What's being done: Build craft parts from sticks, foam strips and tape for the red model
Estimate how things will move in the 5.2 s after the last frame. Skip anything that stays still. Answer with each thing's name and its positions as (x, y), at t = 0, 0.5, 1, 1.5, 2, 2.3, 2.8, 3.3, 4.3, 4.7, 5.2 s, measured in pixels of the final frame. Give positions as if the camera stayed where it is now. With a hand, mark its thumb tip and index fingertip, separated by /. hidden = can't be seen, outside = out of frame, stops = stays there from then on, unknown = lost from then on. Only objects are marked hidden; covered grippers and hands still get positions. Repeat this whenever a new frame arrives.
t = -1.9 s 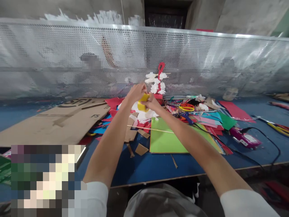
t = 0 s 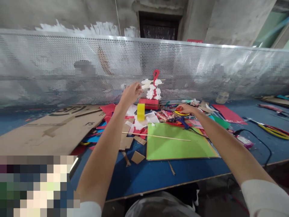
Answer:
yellow tape roll: (141, 112) (141, 112) (141, 112) (141, 112) (145, 111) (145, 111) (152, 113) (142, 109) (141, 115) stops
red and yellow scissors: (182, 112) (185, 107) (169, 107) (158, 107) (172, 106) (181, 110) stops
left hand: (140, 90)/(143, 89) (139, 90)/(142, 89) (140, 90)/(142, 89) (139, 91)/(142, 90) (126, 74)/(126, 75) (141, 91)/(137, 92) (141, 95)/(139, 95) (142, 95)/(139, 95) (145, 100)/(143, 100) (150, 104)/(149, 103) (157, 108)/(154, 108)
right hand: (180, 113)/(177, 109) (182, 106)/(178, 100) (165, 113)/(162, 103) (153, 111)/(153, 106) (167, 109)/(166, 103) (178, 109)/(176, 105) (155, 116)/(154, 113) (141, 113)/(143, 111) (163, 116)/(165, 118) (174, 119)/(173, 119) (169, 128)/(169, 130)

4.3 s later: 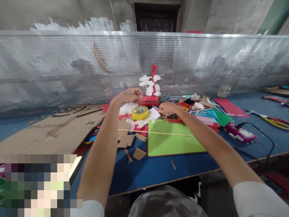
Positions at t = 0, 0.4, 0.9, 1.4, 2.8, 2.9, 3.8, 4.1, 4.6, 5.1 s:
left hand: (143, 97)/(142, 97) (149, 101)/(148, 100) (156, 104)/(153, 105) (156, 104)/(155, 104) (161, 132)/(161, 128) (161, 133)/(161, 129) (158, 131)/(156, 130) (156, 131)/(156, 131) (162, 134)/(160, 133) (161, 133)/(161, 133)
right hand: (163, 113)/(165, 114) (174, 115)/(173, 115) (169, 124)/(169, 126) (168, 129)/(168, 129) (178, 116)/(178, 112) (180, 119)/(180, 113) (183, 111)/(180, 104) (178, 113)/(174, 102) (176, 116)/(174, 104) (178, 114)/(176, 102)

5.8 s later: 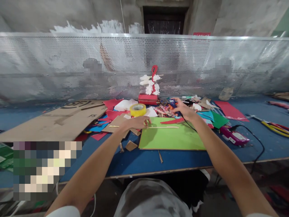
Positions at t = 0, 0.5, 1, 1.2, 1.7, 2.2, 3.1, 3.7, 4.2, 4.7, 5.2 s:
long wooden stick: (144, 127) (137, 118) (131, 109) (130, 108) (128, 107) (128, 107) (131, 106) stops
blue hot glue gun: (174, 104) (176, 98) (183, 92) (181, 96) (180, 99) (180, 99) (183, 99) stops
left hand: (146, 128)/(150, 125) (142, 117)/(143, 117) (133, 110)/(135, 109) (131, 108)/(134, 108) (130, 107)/(133, 106) (131, 108)/(134, 107) (135, 107)/(138, 106) (136, 106)/(140, 103) (133, 104)/(135, 105) stops
right hand: (171, 112)/(171, 100) (175, 105)/(178, 92) (180, 97)/(186, 99) (177, 99)/(178, 102) (177, 97)/(177, 105) (178, 98)/(178, 107) (180, 97)/(179, 106) (181, 98)/(179, 106) (182, 99)/(182, 108) stops

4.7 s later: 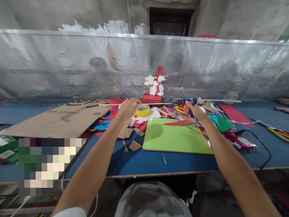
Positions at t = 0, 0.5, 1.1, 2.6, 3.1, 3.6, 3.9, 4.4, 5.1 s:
long wooden stick: (135, 104) (135, 103) (136, 103) (134, 104) (135, 105) (135, 105) (135, 106) (135, 106) (158, 107)
blue hot glue gun: (190, 102) (190, 102) (190, 102) (188, 105) (180, 111) (183, 109) (177, 110) (177, 110) hidden
left hand: (138, 105)/(140, 104) (138, 104)/(140, 104) (139, 104)/(141, 104) (137, 105)/(139, 105) (139, 106)/(141, 105) (138, 106)/(140, 105) (138, 106)/(141, 105) (139, 107)/(141, 106) (156, 110)/(156, 105)
right hand: (186, 101)/(188, 112) (187, 101)/(189, 111) (186, 101)/(189, 112) (184, 113)/(190, 112) (180, 119)/(182, 119) (183, 112)/(185, 111) (177, 113)/(180, 113) (176, 113)/(179, 110) (166, 105)/(164, 105)

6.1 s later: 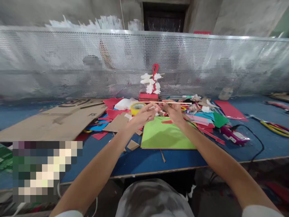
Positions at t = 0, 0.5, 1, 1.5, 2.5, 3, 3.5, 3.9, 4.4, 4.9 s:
long wooden stick: (162, 102) (160, 106) (156, 97) (165, 86) (169, 79) (168, 81) (167, 88) (165, 82) (168, 88) (167, 88)
short wooden stick: (151, 108) (149, 111) (151, 116) (155, 120) (156, 120) (157, 122) (157, 125) (157, 123) (157, 125) (157, 126)
left hand: (160, 110)/(159, 110) (156, 112)/(155, 113) (157, 121)/(157, 120) (161, 123)/(158, 121) (161, 125)/(159, 117) (162, 123)/(159, 122) (161, 126)/(161, 124) (163, 124)/(161, 124) (162, 123)/(160, 124) (161, 122)/(159, 124)
right hand: (163, 104)/(162, 101) (160, 108)/(158, 105) (162, 108)/(158, 107) (163, 103)/(162, 101) (164, 102)/(162, 100) (164, 102)/(162, 101) (163, 103)/(162, 101) (162, 103)/(161, 102) (164, 102)/(165, 101) (164, 102)/(164, 102)

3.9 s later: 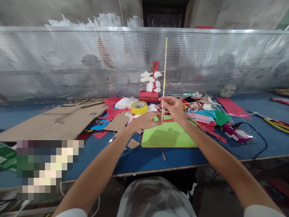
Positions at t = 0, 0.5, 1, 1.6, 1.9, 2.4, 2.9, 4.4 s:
long wooden stick: (164, 80) (168, 86) (167, 86) (169, 87) (169, 88) (168, 87) (168, 87) (145, 76)
left hand: (164, 122)/(162, 123) (162, 121)/(160, 123) (162, 121)/(159, 123) (161, 118)/(160, 119) (162, 121)/(161, 121) (164, 121)/(161, 121) (164, 120)/(161, 120) (153, 117)/(153, 117)
right hand: (162, 102)/(161, 100) (164, 100)/(165, 99) (164, 100)/(164, 100) (165, 99)/(166, 98) (166, 99)/(166, 99) (165, 100)/(166, 99) (165, 100)/(165, 99) (168, 108)/(167, 109)

